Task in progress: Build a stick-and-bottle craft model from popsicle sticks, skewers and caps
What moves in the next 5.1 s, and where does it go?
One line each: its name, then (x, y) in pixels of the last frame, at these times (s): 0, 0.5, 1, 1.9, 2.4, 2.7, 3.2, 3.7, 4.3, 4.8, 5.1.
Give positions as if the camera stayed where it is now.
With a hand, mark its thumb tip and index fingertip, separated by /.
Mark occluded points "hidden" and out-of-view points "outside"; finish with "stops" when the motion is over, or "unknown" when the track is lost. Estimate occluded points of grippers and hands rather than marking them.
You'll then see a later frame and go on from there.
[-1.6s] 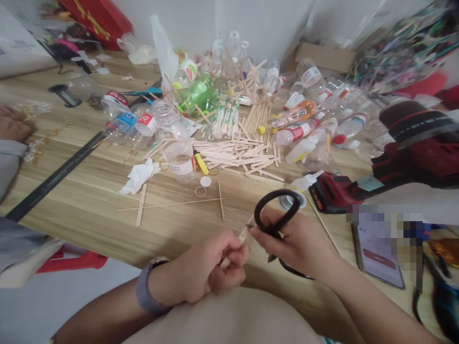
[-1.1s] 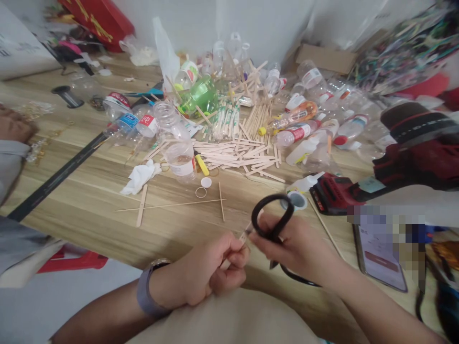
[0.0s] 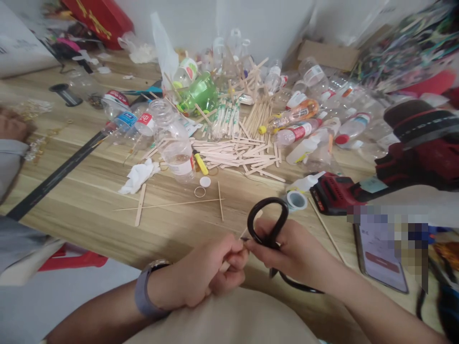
black scissors: (273, 246) (278, 235) (272, 242) (270, 229) (268, 226) stops
wooden popsicle stick: (244, 232) (245, 228) (243, 231) (247, 222) (245, 237) (254, 218) (261, 208) (259, 213) (253, 217) (302, 200) (252, 202)
skewer with popsicle-stick crosspiece: (188, 203) (188, 203) (188, 203) (188, 203) (188, 203) (187, 201) (190, 222) (186, 233) (187, 239) (186, 243) (188, 223)
left hand: (239, 246)/(227, 260) (239, 249)/(225, 261) (239, 245)/(224, 260) (239, 246)/(217, 258) (236, 222)/(227, 258) (205, 202)/(208, 205) (223, 220)/(238, 221) (234, 221)/(240, 223) (234, 228)/(243, 230) (232, 226)/(242, 224) (231, 215)/(235, 218)
right hand: (249, 234)/(268, 246) (248, 232)/(265, 247) (246, 234)/(263, 249) (261, 216)/(267, 220) (258, 236)/(250, 239) (259, 225)/(249, 226) (266, 213)/(249, 215) (258, 222)/(246, 215) (260, 235)/(246, 215) (297, 214)/(289, 206) (258, 210)/(253, 210)

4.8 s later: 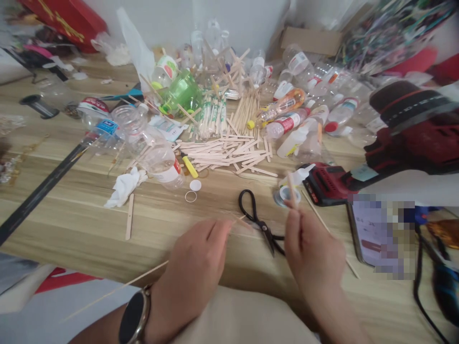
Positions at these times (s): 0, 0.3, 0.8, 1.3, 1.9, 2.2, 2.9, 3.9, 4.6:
wooden popsicle stick: (293, 196) (244, 202) (240, 217) stops
skewer with popsicle-stick crosspiece: (171, 260) (173, 237) (175, 220) (171, 213) (188, 210) (182, 214) (197, 264) (211, 237) (209, 237)
glue bottle with yellow-green label: (298, 176) (298, 176) (298, 176) (319, 170) (278, 207) (271, 210) (277, 208) (296, 220) (279, 218)
left hand: (222, 234)/(232, 229) (220, 222)/(225, 224) (215, 215)/(220, 220) (212, 203)/(213, 209) (215, 208)/(215, 207) (213, 210)/(218, 206) (233, 238)/(229, 238) (242, 224)/(239, 231) (244, 227)/(238, 233)
right hand: (288, 213)/(281, 204) (249, 211)/(246, 210) (300, 186)/(312, 177) (299, 173)/(304, 168) (270, 216)/(282, 201) (274, 207)/(267, 200) (291, 210)/(276, 198) (298, 237)/(287, 206) (273, 230)/(276, 211)

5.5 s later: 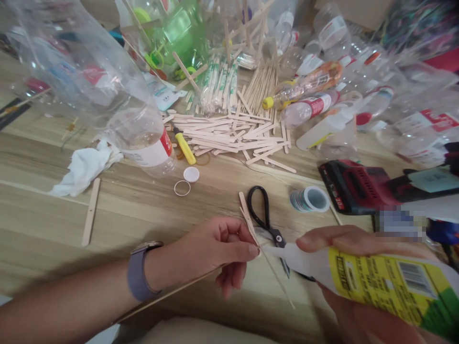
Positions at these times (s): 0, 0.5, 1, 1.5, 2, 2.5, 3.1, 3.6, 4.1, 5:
glue bottle with yellow-green label: (373, 278) (379, 279) (377, 278) (382, 275) (369, 276) (373, 299) (382, 302) (387, 309) (376, 309) (371, 305)
right hand: (389, 340)/(341, 249) (384, 333)/(345, 247) (380, 323)/(342, 249) (328, 273)/(350, 247) unknown

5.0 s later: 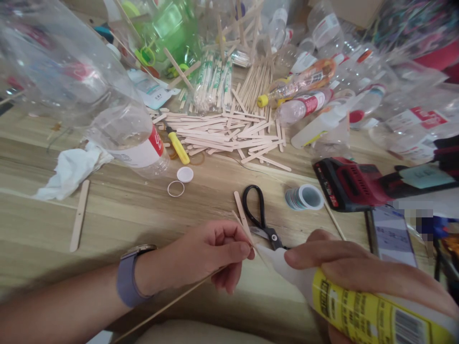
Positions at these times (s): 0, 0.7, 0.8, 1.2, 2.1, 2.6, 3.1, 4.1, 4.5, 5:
skewer with popsicle-stick crosspiece: (208, 277) (207, 276) (208, 276) (202, 280) (195, 254) stops
glue bottle with yellow-green label: (362, 307) (380, 298) (385, 296) (400, 298) (346, 208) (341, 219) (337, 223) (332, 244) (352, 236) (345, 235)
left hand: (257, 247)/(249, 258) (255, 246)/(249, 259) (255, 246)/(248, 258) (255, 242)/(247, 255) (243, 211)/(237, 225) (244, 212)/(236, 226) (245, 216)/(238, 228) (248, 220)/(237, 223) (248, 218)/(237, 228) (248, 220)/(238, 230)
right hand: outside/(321, 282) (349, 335)/(340, 270) unknown

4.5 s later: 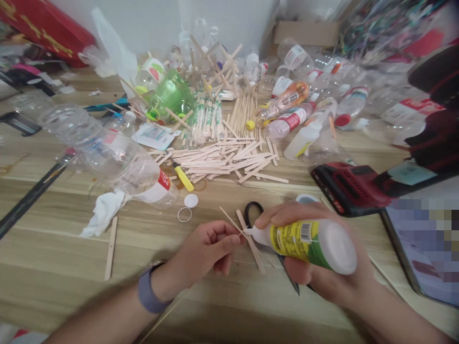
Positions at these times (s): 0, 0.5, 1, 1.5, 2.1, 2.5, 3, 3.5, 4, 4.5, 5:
glue bottle with yellow-green label: (305, 241) (301, 241) (303, 238) (302, 238) (305, 239) (299, 235) (299, 235) (303, 237) (301, 224) (296, 219) (294, 214)
right hand: (280, 285)/(271, 228) (272, 281)/(269, 231) (279, 281)/(270, 227) (279, 281)/(272, 227) (284, 282)/(272, 226) (283, 275)/(271, 224) (284, 276)/(269, 223) (286, 272)/(272, 224) (290, 255)/(275, 215) (287, 247)/(271, 214) (286, 234)/(270, 210)

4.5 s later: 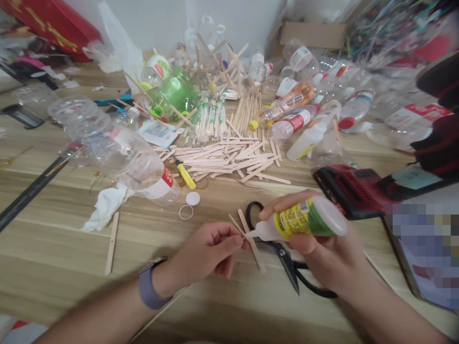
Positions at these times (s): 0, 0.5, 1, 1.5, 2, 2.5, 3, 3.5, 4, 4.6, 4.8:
skewer with popsicle-stick crosspiece: (204, 272) (205, 272) (204, 274) (205, 274) (205, 276) (206, 276) (206, 278) (207, 279) stops
glue bottle with yellow-green label: (302, 219) (300, 213) (303, 207) (308, 209) (304, 214) (300, 217) (302, 219) (303, 219) (302, 217) stops
left hand: (247, 236)/(244, 251) (246, 236)/(245, 251) (245, 235)/(245, 250) (249, 241)/(242, 247) (251, 243)/(237, 249) (250, 241)/(242, 249) (253, 250)/(237, 251) (250, 247)/(240, 251) (250, 252)/(241, 251) (250, 255)/(236, 252) (250, 258)/(237, 253)
right hand: (292, 246)/(276, 214) (291, 233)/(275, 209) (303, 218)/(279, 196) (310, 221)/(285, 198) (297, 234)/(279, 206) (294, 239)/(276, 209) (296, 242)/(276, 210) (292, 239)/(276, 211) (298, 238)/(278, 210) (298, 234)/(277, 208) (298, 226)/(274, 211)

